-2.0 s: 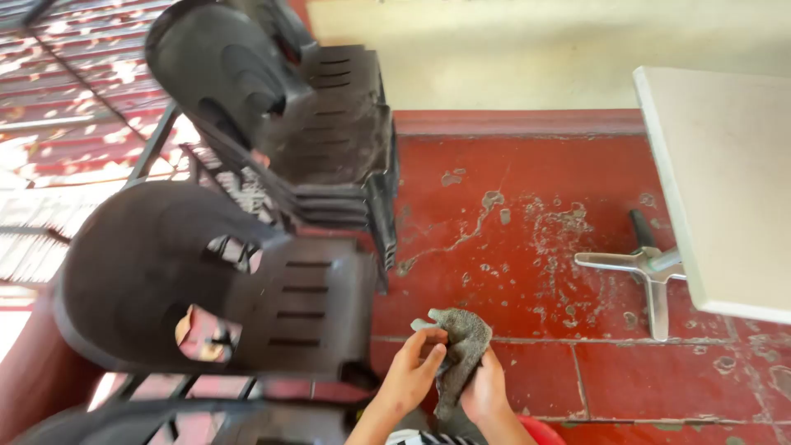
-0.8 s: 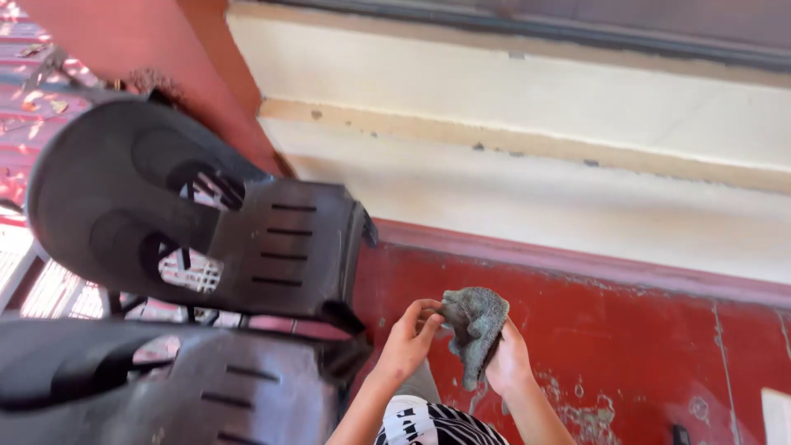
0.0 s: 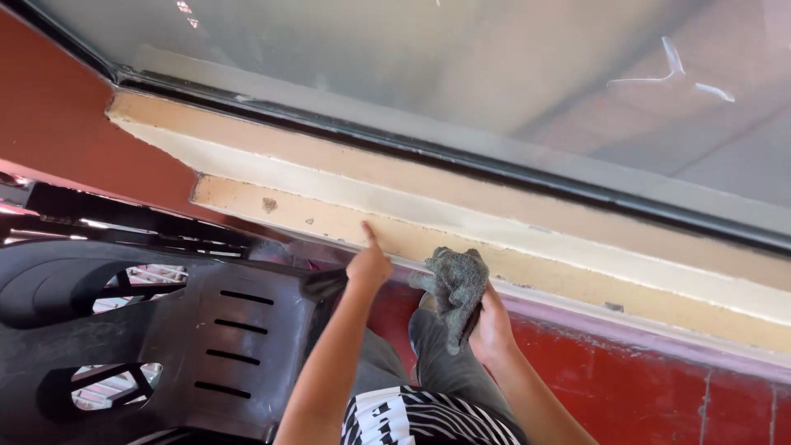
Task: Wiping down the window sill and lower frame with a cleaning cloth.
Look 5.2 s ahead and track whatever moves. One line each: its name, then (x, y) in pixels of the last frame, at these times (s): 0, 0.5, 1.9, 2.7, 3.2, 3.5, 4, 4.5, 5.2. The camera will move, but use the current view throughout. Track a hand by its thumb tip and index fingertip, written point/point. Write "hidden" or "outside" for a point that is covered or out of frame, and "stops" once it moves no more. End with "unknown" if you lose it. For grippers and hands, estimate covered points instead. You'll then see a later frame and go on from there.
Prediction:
gray cleaning cloth: (457, 287) (507, 269) (360, 214) (446, 242) (415, 228) (511, 258) (480, 251) (575, 271) (765, 285)
left hand: (391, 257)/(361, 221) (436, 241)/(453, 237) (330, 257)/(348, 255) (389, 240)/(391, 239) (394, 251)/(387, 234) (404, 250)/(403, 235) (435, 248)/(431, 233) (557, 269)/(551, 256) (723, 299)/(713, 277)
right hand: (482, 278)/(458, 270) (545, 261)/(520, 252) (354, 236)/(359, 227) (429, 262)/(436, 264) (395, 254)/(397, 248) (506, 259)/(514, 260) (469, 274)/(469, 273) (533, 270)/(549, 268) (736, 271)/(745, 276)

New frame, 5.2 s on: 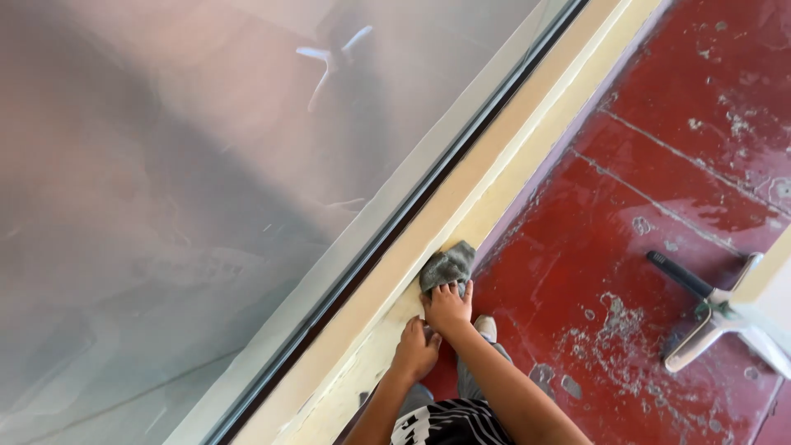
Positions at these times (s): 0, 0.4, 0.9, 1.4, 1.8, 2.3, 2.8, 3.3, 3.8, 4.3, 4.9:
gray cleaning cloth: (447, 268) (474, 219) (465, 241) (488, 242) (464, 282) (499, 221) (452, 255) (475, 209) (541, 138) (550, 129) (540, 134)
left hand: (435, 332)/(419, 316) (455, 271)/(440, 258) (466, 271)/(454, 254) (462, 293)/(454, 281) (455, 294)/(448, 283) (450, 296)/(445, 288) (442, 281)/(433, 273) (464, 239)/(456, 243) (519, 176)/(509, 174) (529, 156)/(516, 154) (546, 106)/(534, 101)
right hand: (423, 293)/(437, 272) (453, 256)/(459, 242) (457, 272)/(455, 265) (478, 246)/(482, 254) (444, 318)/(449, 300) (485, 230)/(490, 230) (440, 286)/(442, 279) (460, 235)/(464, 235) (528, 148)/(530, 159) (535, 147)/(539, 153) (519, 168)/(522, 155)

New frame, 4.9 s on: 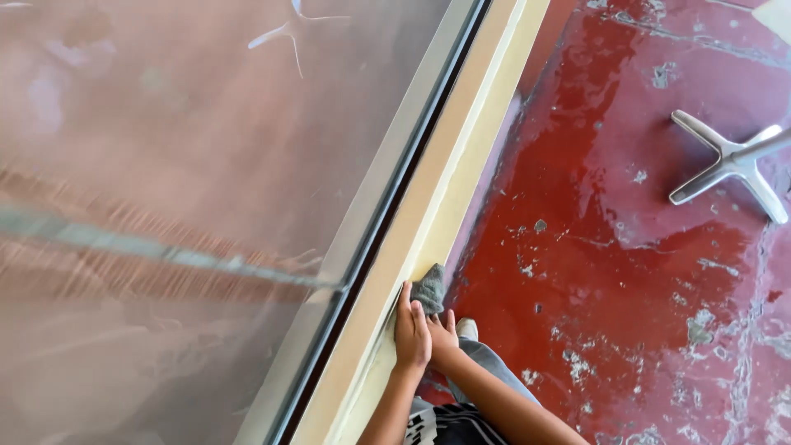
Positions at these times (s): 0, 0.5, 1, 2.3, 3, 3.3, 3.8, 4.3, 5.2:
gray cleaning cloth: (429, 292) (438, 239) (425, 265) (488, 204) (496, 184) (514, 142) (475, 165) (489, 175) (483, 67)
left hand: (414, 302)/(406, 283) (422, 302)/(417, 286) (411, 301)/(408, 286) (470, 233)/(463, 223) (492, 223)/(483, 218) (493, 232)/(481, 226) (505, 245)/(496, 231) (488, 222)/(484, 212) (460, 238)/(456, 229)
right hand: (411, 337)/(414, 315) (423, 264)/(427, 261) (413, 296)/(414, 288) (467, 234)/(475, 223) (490, 188)/(493, 190) (516, 137)/(519, 149) (474, 194)/(476, 185) (484, 203)/(472, 202) (469, 85)/(469, 72)

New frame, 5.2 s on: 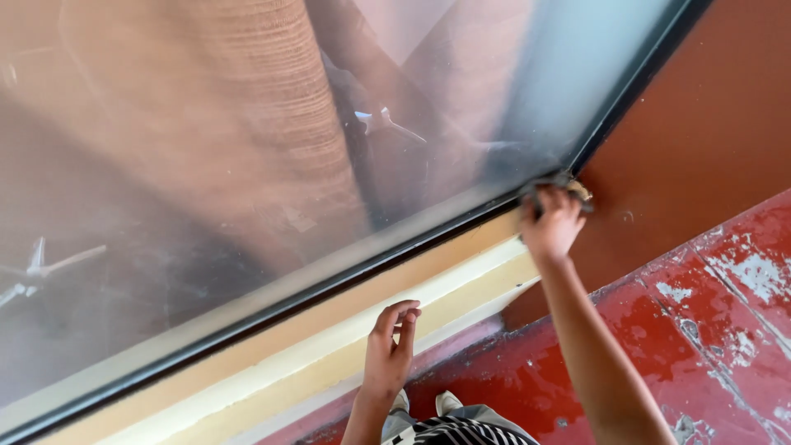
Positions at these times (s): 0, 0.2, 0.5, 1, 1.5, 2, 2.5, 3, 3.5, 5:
gray cleaning cloth: (551, 194) (411, 250) (334, 293) (210, 330) (94, 391) (46, 416) (133, 370) (88, 417) (88, 439) outside
left hand: (413, 315)/(417, 304) (384, 318)/(387, 305) (295, 358)/(295, 346) (163, 440)/(150, 421) outside outside outside outside outside outside
right hand: (530, 200)/(538, 190) (395, 264)/(393, 249) (316, 314)/(315, 295) (186, 369)/(179, 336) outside/(46, 397) outside/(2, 418) (142, 407)/(129, 368) outside/(84, 418) outside/(82, 443) outside

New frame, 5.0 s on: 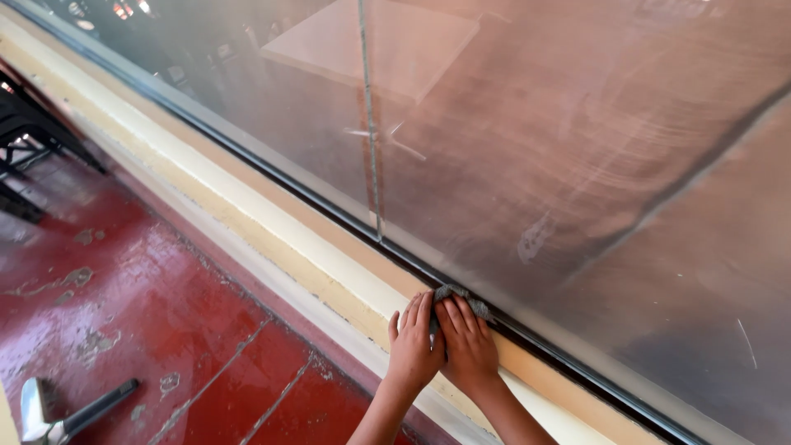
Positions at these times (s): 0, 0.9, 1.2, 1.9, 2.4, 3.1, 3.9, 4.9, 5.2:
gray cleaning cloth: (455, 303) (315, 409) outside (264, 439) (252, 409) (266, 413) (274, 415) (297, 357) (300, 362)
left hand: (437, 332)/(427, 293) (294, 424)/(294, 413) outside outside/(221, 434) (210, 422)/(200, 407) (233, 431)/(234, 426) (258, 430)/(247, 425) (281, 340)/(275, 330) (295, 335)/(286, 329)
right hand: (438, 333)/(440, 300) (325, 435)/(309, 435) outside outside (268, 432)/(239, 408) (277, 441)/(252, 413) outside/(261, 417) (315, 374)/(311, 340) (319, 368)/(315, 340)

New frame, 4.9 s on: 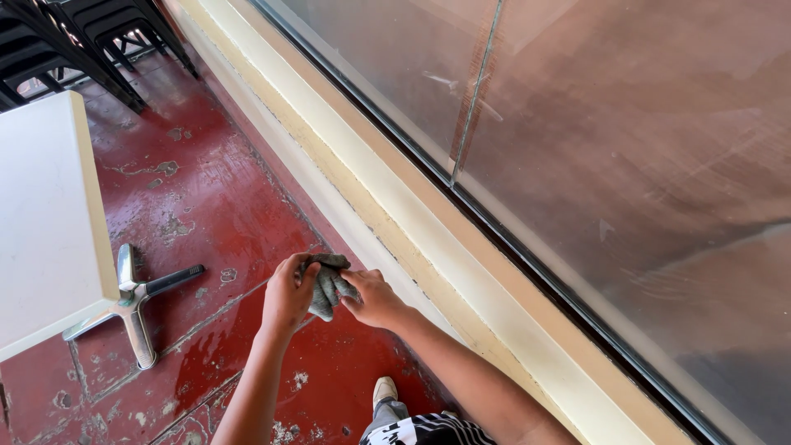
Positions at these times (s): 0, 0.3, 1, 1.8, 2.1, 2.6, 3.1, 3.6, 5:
gray cleaning cloth: (326, 283) (328, 289) (352, 292) (361, 314) (360, 318) (343, 316) (341, 313) (361, 290) (414, 174)
left hand: (314, 264)/(309, 256) (326, 261)/(318, 256) (315, 301)/(319, 286) (331, 318)/(338, 313) (328, 318)/(339, 322) (302, 316)/(310, 311) (287, 310)/(295, 332) (349, 284)/(344, 268) (396, 192)/(400, 174)
right hand: (341, 302)/(340, 272) (344, 297)/(343, 274) (363, 286)/(342, 276) (368, 314)/(352, 281) (367, 322)/(351, 291) (344, 315)/(331, 294) (342, 311)/(330, 287) (360, 284)/(353, 261) (401, 202)/(405, 175)

